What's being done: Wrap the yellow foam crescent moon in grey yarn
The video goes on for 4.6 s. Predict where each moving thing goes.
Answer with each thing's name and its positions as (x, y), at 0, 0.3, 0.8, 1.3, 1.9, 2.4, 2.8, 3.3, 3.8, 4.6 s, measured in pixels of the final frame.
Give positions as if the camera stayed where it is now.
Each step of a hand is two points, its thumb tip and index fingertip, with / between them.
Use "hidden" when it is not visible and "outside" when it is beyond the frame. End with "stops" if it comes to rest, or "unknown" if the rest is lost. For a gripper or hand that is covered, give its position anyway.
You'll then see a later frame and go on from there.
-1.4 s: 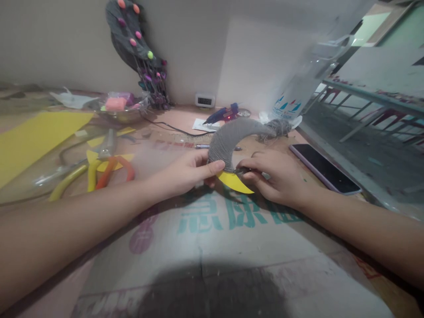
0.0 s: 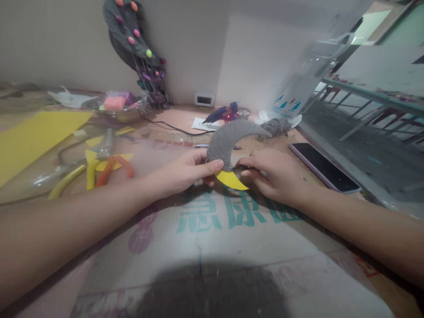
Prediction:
yellow foam crescent wrapped in grey yarn: (221, 145) (223, 145) (222, 144) (222, 146) (222, 144) (224, 146) (224, 147) (226, 149) (230, 156) (231, 156)
left hand: (230, 165)/(221, 173) (231, 166)/(221, 174) (231, 165)/(221, 172) (228, 166)/(221, 174) (228, 165)/(220, 175) (229, 167)/(223, 174) (229, 169)/(221, 176) (232, 171)/(222, 180) (234, 181)/(231, 185) (236, 180)/(228, 187)
right hand: (242, 171)/(236, 169) (243, 172)/(237, 169) (242, 172)/(237, 169) (241, 172)/(236, 171) (243, 173)/(238, 171) (240, 175)/(235, 170) (241, 173)/(236, 172) (238, 172)/(239, 165) (232, 175)/(243, 184) (232, 175)/(242, 184)

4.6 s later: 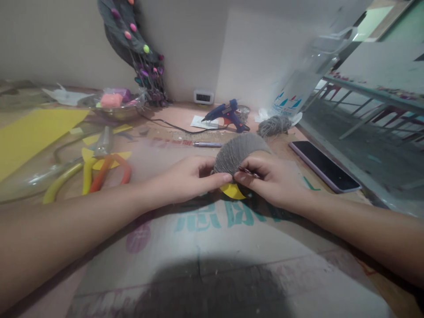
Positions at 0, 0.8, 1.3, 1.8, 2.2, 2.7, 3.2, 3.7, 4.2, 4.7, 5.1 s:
yellow foam crescent wrapped in grey yarn: (230, 155) (224, 148) (223, 148) (223, 149) (223, 152) (224, 149) (224, 149) (224, 151) (224, 146) stops
left hand: (235, 179)/(227, 185) (228, 169)/(223, 177) (228, 168)/(224, 175) (229, 171)/(220, 179) (231, 172)/(219, 180) (229, 170)/(222, 179) (231, 171)/(222, 179) (230, 171)/(221, 179) (229, 169)/(224, 176) stops
right hand: (231, 173)/(241, 183) (243, 167)/(234, 160) (241, 169)/(232, 163) stops

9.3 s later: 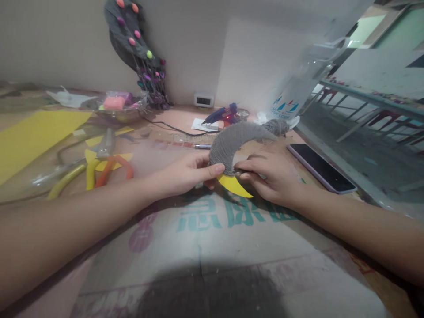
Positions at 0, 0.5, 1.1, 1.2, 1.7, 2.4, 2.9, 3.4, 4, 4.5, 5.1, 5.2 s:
left hand: (230, 171)/(225, 175) (231, 170)/(224, 177) (234, 175)/(227, 180) (234, 176)/(226, 181) (232, 177)/(220, 184) (231, 179)/(219, 187) (227, 166)/(219, 176) stops
right hand: (241, 174)/(233, 172) (239, 173)/(238, 170) (228, 180)/(237, 184) (227, 180)/(237, 183) (232, 176)/(233, 181) (231, 176)/(234, 181) (245, 173)/(229, 160) (239, 173)/(230, 165) (238, 173)/(230, 164) (238, 174)/(229, 166) stops

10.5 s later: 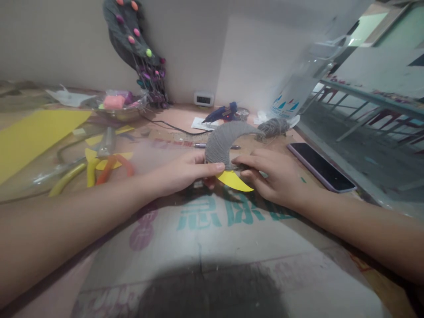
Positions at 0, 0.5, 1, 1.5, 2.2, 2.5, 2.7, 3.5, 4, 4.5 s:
yellow foam crescent wrapped in grey yarn: (219, 145) (220, 147) (219, 146) (225, 150) (225, 149) (225, 149) (225, 147) (226, 147) (226, 148) (226, 153)
left hand: (226, 168)/(220, 176) (228, 171)/(221, 178) (228, 170)/(220, 178) (233, 175)/(223, 184) (233, 174)/(224, 182) (233, 173)/(223, 183) (232, 172)/(223, 180) (234, 173)/(228, 181) (235, 174)/(228, 182) (234, 176)/(225, 187)
right hand: (241, 173)/(233, 165) (238, 174)/(230, 167) (241, 173)/(233, 165) (228, 175)/(236, 180) (229, 177)/(239, 182) (233, 178)/(238, 181) (234, 178)/(237, 180) (235, 176)/(237, 180) (235, 177)/(240, 181) (230, 178)/(242, 183)

